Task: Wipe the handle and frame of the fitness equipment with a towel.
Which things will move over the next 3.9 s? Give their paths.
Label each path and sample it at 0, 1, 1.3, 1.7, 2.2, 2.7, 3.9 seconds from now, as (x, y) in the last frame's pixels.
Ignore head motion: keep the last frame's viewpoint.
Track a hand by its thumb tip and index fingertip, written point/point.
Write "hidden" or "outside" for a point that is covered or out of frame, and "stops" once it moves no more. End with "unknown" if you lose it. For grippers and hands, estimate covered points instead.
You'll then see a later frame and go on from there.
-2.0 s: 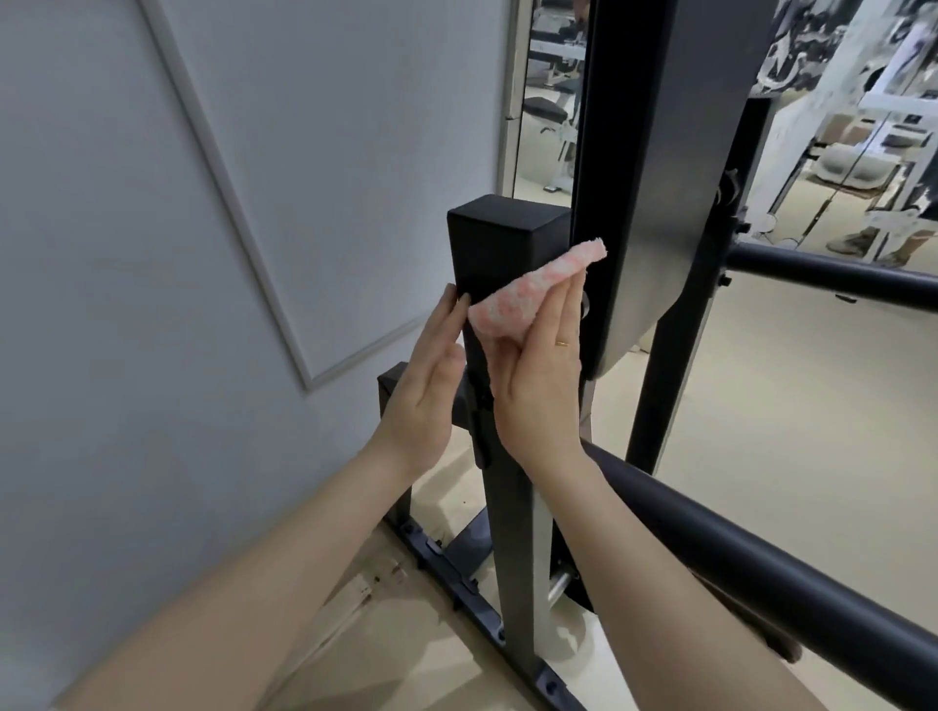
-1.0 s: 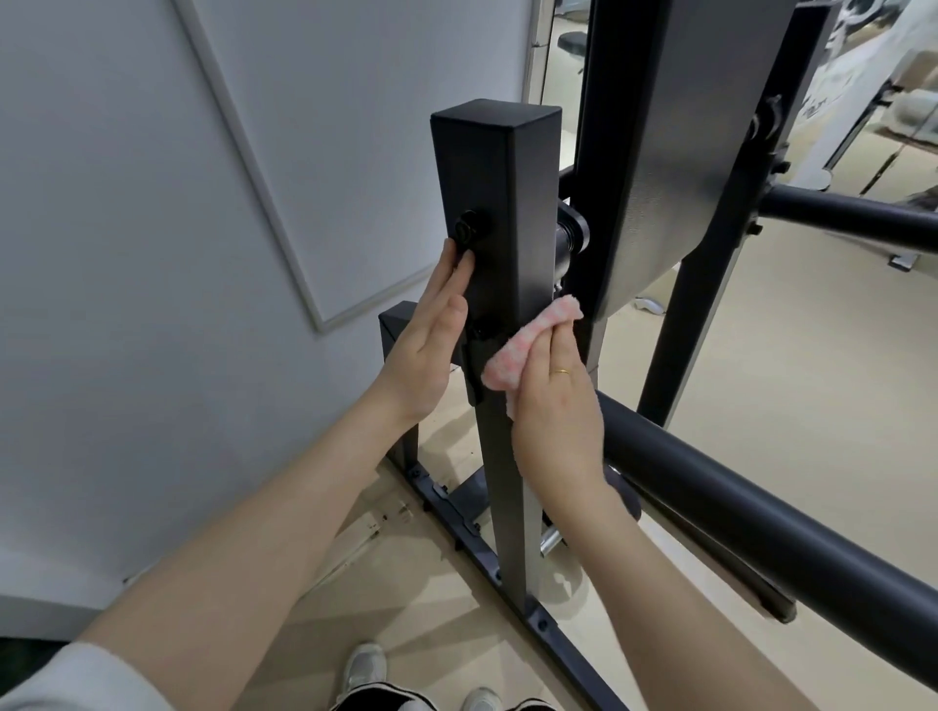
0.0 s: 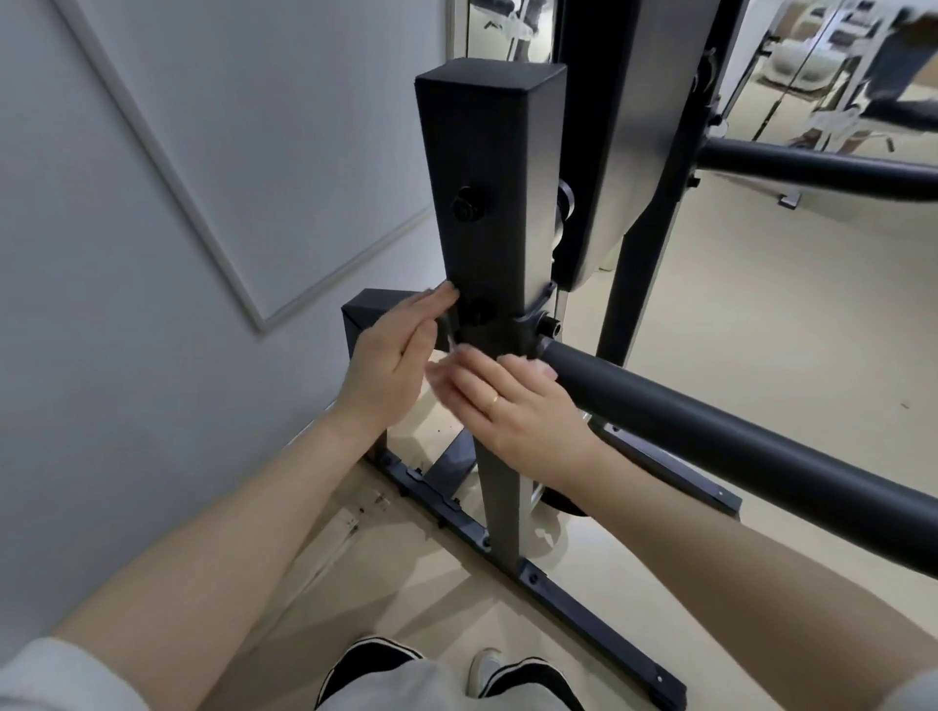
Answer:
pink and white striped towel: (446, 367) (512, 381) (566, 324) (544, 361) (467, 382) (478, 418) (542, 300)
left hand: (428, 314)/(454, 284) (422, 324)/(448, 283) (459, 370)/(473, 305) (475, 375)/(475, 304) (397, 390)/(423, 321) (400, 381)/(427, 333) (471, 365)/(504, 274)
right hand: (485, 385)/(459, 365) (502, 410)/(507, 407) (585, 366)/(581, 316) (563, 428)/(550, 383) (492, 402)/(478, 402) (505, 430)/(492, 414) (548, 344)/(523, 293)

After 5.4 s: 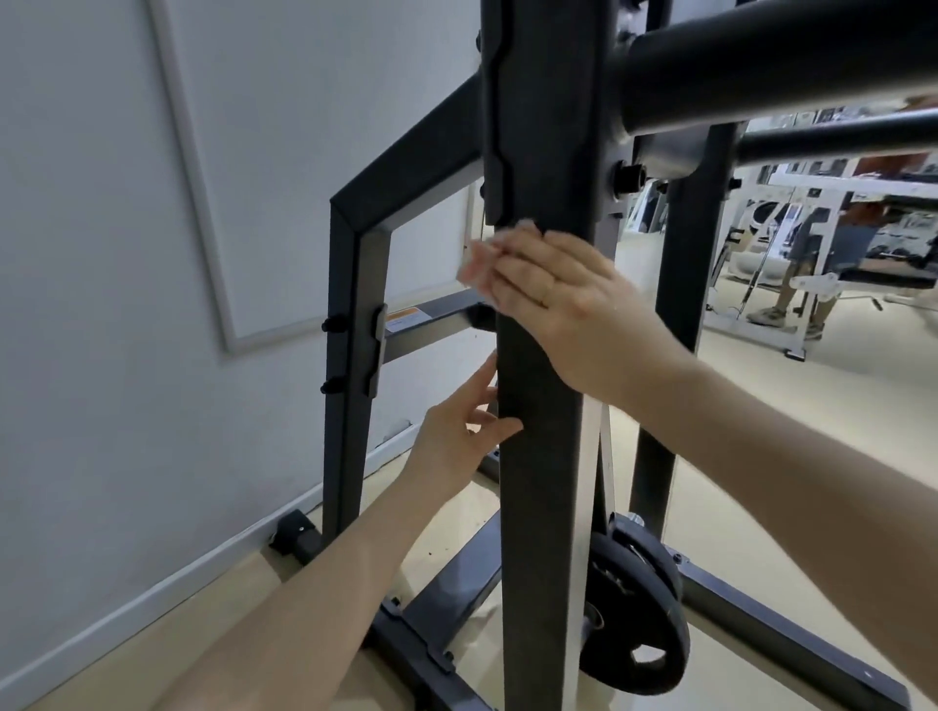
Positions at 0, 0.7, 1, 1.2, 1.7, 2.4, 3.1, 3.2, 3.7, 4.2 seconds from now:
pink and white striped towel: (487, 257) (549, 266) (577, 328) (593, 255) (586, 336) (536, 346) (494, 471) (499, 452) (531, 392) (574, 337)
left hand: (518, 410)/(503, 341) (543, 432)/(525, 331) (548, 436)/(528, 338) (544, 438)/(524, 334) (551, 452)/(517, 362) (536, 464)/(498, 430) (508, 550)/(503, 487) (497, 561)/(495, 482) (569, 517)/(509, 429) (534, 526)/(510, 428)
right hand: (534, 307)/(493, 277) (552, 310)/(553, 260) (559, 358)/(594, 294) (569, 290)/(608, 230) (559, 379)/(588, 299) (545, 382)/(512, 355) (521, 538)/(518, 501) (522, 494)/(522, 470) (538, 429)/(527, 370) (568, 360)/(601, 290)

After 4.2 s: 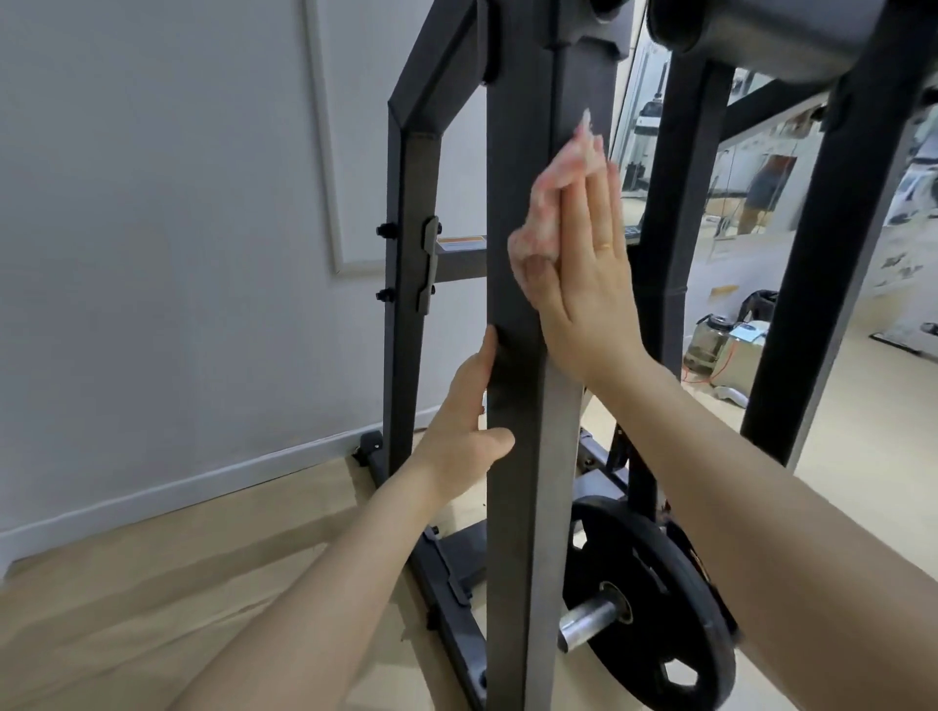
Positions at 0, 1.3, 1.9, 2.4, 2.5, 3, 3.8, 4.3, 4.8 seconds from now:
pink and white striped towel: (548, 205) (498, 365) (525, 497) (548, 490) (531, 482) (535, 462) (526, 550) (526, 563) (513, 582)
left hand: (503, 430)/(496, 324) (500, 526)/(492, 445) (487, 546)/(503, 456) (487, 541)/(501, 460) (481, 517)/(498, 458) (466, 494)/(491, 503) (493, 530)/(499, 487) (480, 523)/(502, 492) (433, 552)/(453, 535)
right hand: (535, 229)/(589, 151) (511, 379)/(494, 331) (505, 521)/(532, 465) (531, 515)/(551, 457) (538, 496)/(527, 449) (503, 533)/(502, 494) (501, 579)/(507, 532) (508, 585)/(493, 551) (482, 621)/(467, 585)

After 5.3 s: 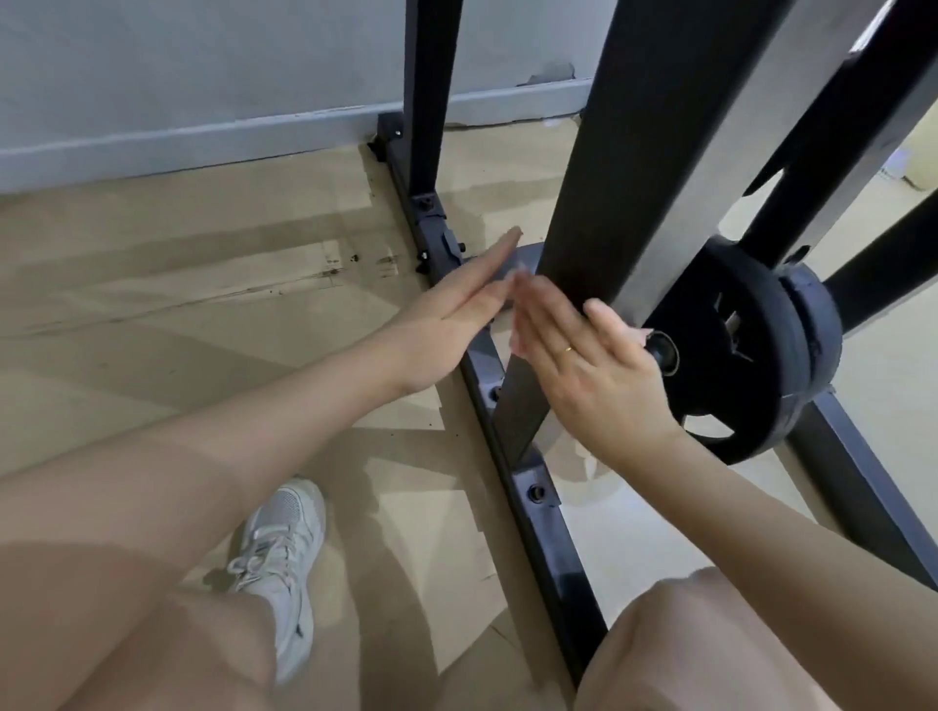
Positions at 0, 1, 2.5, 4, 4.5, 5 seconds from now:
pink and white striped towel: (557, 325) (555, 315) (523, 451) (524, 423) (501, 428) (554, 406)
left hand: (503, 281)/(516, 232) (566, 258)/(600, 221) (528, 358)/(505, 382) (517, 373)/(505, 405) (532, 405)/(553, 404) (531, 463)/(575, 463)
right hand: (548, 342)/(530, 292) (566, 343)/(562, 304) (575, 374)/(598, 399) (548, 387)/(560, 416) (520, 472)/(513, 400) (594, 396)/(521, 372)

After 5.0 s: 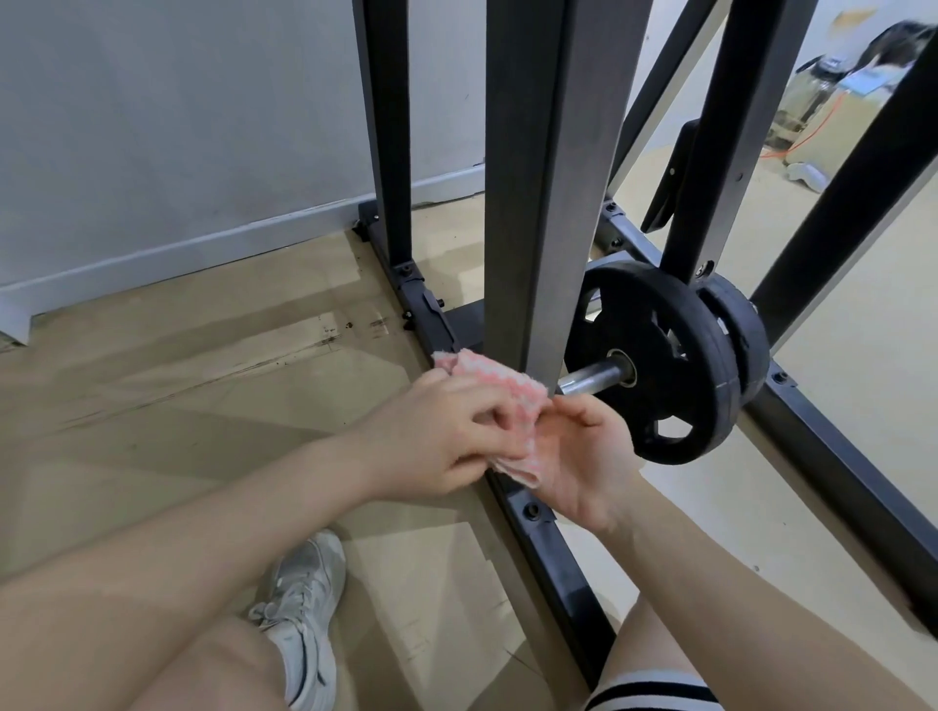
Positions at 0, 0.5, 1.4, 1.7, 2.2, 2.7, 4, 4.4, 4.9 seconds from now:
pink and white striped towel: (503, 406) (650, 158) (544, 236) (527, 303) (522, 325) (518, 397) (535, 464) (532, 469) (544, 402)
left hand: (488, 451)/(525, 449) (485, 221)/(515, 172) (495, 250)/(500, 190) (502, 262)/(498, 186) (491, 250)/(496, 187) (411, 354)/(437, 345) (465, 399)/(468, 369) (505, 397)/(489, 367) (525, 376)/(473, 313)
right hand: (533, 395)/(476, 385) (595, 231)/(602, 234) (536, 270)/(525, 215) (536, 323)/(505, 289) (518, 356)/(501, 340) (498, 418)/(492, 386) (549, 472)/(541, 447) (531, 430)/(521, 414) (526, 411)/(544, 355)

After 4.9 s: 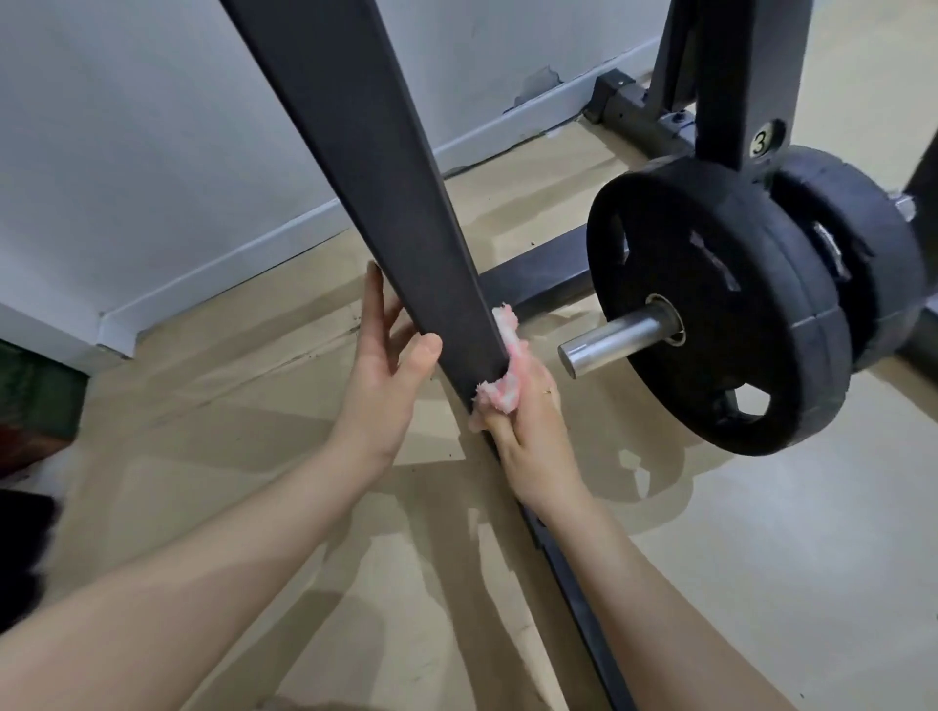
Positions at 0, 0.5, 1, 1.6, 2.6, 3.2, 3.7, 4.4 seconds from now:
pink and white striped towel: (504, 371) (465, 290) (399, 153) outside hidden hidden hidden hidden
left hand: (440, 333)/(384, 260) (352, 185)/(256, 87) outside outside unknown
right hand: (481, 385)/(497, 306) (451, 338)/(451, 212) (376, 87)/outside unknown

